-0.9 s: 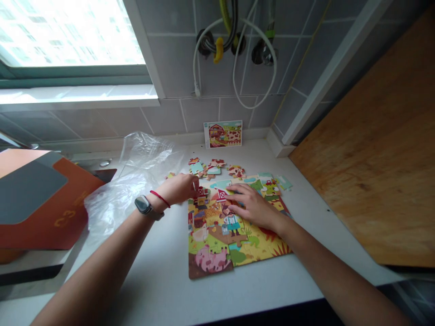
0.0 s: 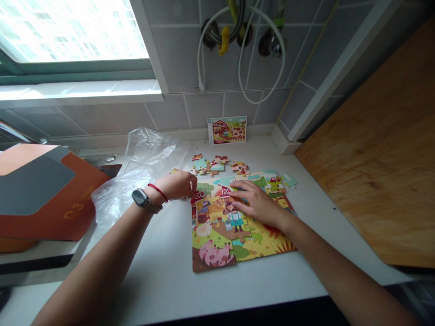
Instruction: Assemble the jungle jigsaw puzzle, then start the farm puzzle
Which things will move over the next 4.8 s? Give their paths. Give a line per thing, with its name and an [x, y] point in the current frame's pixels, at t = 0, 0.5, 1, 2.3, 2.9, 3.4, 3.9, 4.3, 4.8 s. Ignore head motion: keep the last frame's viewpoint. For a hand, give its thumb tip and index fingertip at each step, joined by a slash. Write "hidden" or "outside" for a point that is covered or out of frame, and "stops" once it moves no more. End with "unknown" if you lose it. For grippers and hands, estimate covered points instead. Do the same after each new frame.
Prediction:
left hand: [191, 193]/[192, 192] [191, 210]/[196, 206] [193, 209]/[202, 206] [187, 207]/[192, 209] [182, 203]/[185, 206] [185, 207]/[187, 208] [192, 217]/[190, 212] [177, 200]/[182, 197] [175, 195]/[170, 177]
right hand: [231, 203]/[226, 197] [233, 203]/[226, 197] [233, 202]/[226, 196] [208, 225]/[201, 213] [220, 216]/[213, 214] [228, 208]/[223, 206] [227, 208]/[224, 203] [226, 207]/[224, 204] [225, 211]/[221, 206]

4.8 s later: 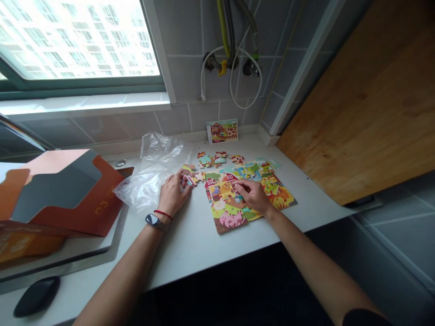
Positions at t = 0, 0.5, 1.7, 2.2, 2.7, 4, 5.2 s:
red puzzle piece with white stripe: [186, 180] [194, 178] [216, 182] [222, 183] [221, 181] stops
left hand: [190, 185]/[184, 171] [195, 183]/[192, 172] [211, 196]/[215, 191] [217, 204]/[219, 187] [217, 202]/[218, 186] [210, 190]/[211, 184] [199, 189]/[198, 183]
right hand: [235, 186]/[231, 185] [237, 187]/[231, 187] [227, 182]/[222, 174] [233, 178]/[226, 176] [230, 181]/[225, 176] [240, 172]/[232, 171] [242, 170]/[234, 168]

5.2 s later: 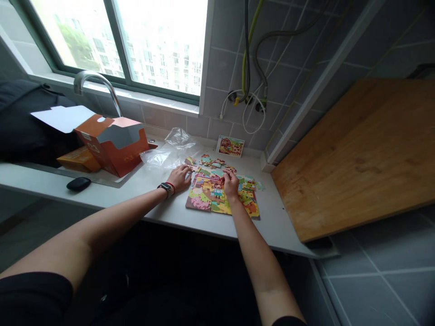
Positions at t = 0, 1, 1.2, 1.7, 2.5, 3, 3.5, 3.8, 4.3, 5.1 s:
pink and red barn puzzle piece: [188, 172] [186, 169] [187, 170] [208, 181] stops
left hand: [190, 175]/[192, 172] [188, 172]/[185, 163] [186, 173]/[184, 161] [204, 185]/[204, 183] [201, 180]/[202, 183] [200, 179]/[201, 181] [197, 178]/[199, 179] [197, 184]/[200, 184] [200, 234]/[208, 204] [181, 233]/[184, 211]
right hand: [225, 172]/[221, 171] [225, 169]/[220, 172] [225, 169]/[220, 173] [223, 169]/[218, 173] [211, 183]/[209, 179] [223, 172]/[221, 175] [223, 172]/[221, 178] [225, 196]/[225, 187] [182, 257]/[179, 226] [225, 211]/[223, 199]

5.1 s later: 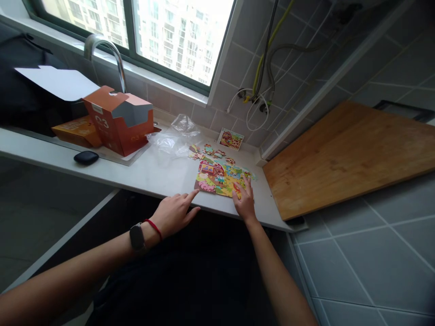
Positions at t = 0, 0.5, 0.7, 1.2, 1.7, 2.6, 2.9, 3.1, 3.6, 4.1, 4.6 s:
left hand: [199, 208]/[199, 192] [196, 177]/[196, 167] [195, 164]/[196, 160] [196, 158]/[202, 155] [201, 156]/[203, 152] [217, 172]/[218, 169] stops
right hand: [230, 195]/[229, 185] [238, 196]/[235, 193] [239, 196]/[235, 193] [238, 196]/[235, 193] [238, 195]/[235, 192] [246, 189]/[247, 186] [248, 189]/[248, 185] [249, 189]/[248, 184] [247, 189]/[249, 182] [246, 188]/[250, 184] [246, 188]/[252, 185]

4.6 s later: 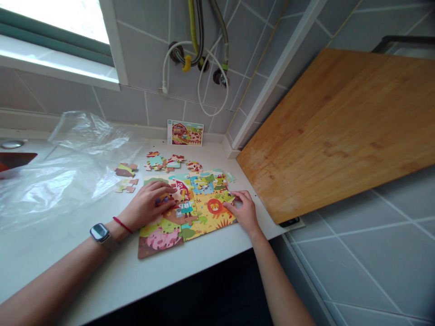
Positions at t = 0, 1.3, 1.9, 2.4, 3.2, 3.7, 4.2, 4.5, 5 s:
left hand: [176, 202]/[177, 194] [203, 208]/[202, 198] [210, 190]/[210, 189] [214, 191]/[217, 183] [211, 187]/[212, 184] [211, 188]/[212, 185] [210, 189]/[212, 185] [203, 187]/[211, 177] [194, 182]/[199, 169]
right hand: [224, 202]/[230, 192] [229, 195]/[227, 195] [221, 177]/[212, 172] stops

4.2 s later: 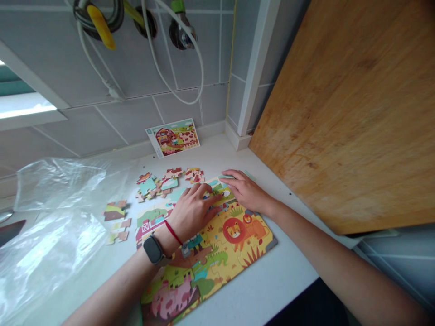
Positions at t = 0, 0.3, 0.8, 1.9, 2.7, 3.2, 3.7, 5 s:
left hand: [220, 207]/[222, 198] [210, 205]/[217, 188] [198, 201]/[200, 182] [212, 230]/[219, 219] [199, 220]/[199, 210] [196, 229]/[199, 211] [194, 230]/[192, 212] [126, 196]/[132, 191]

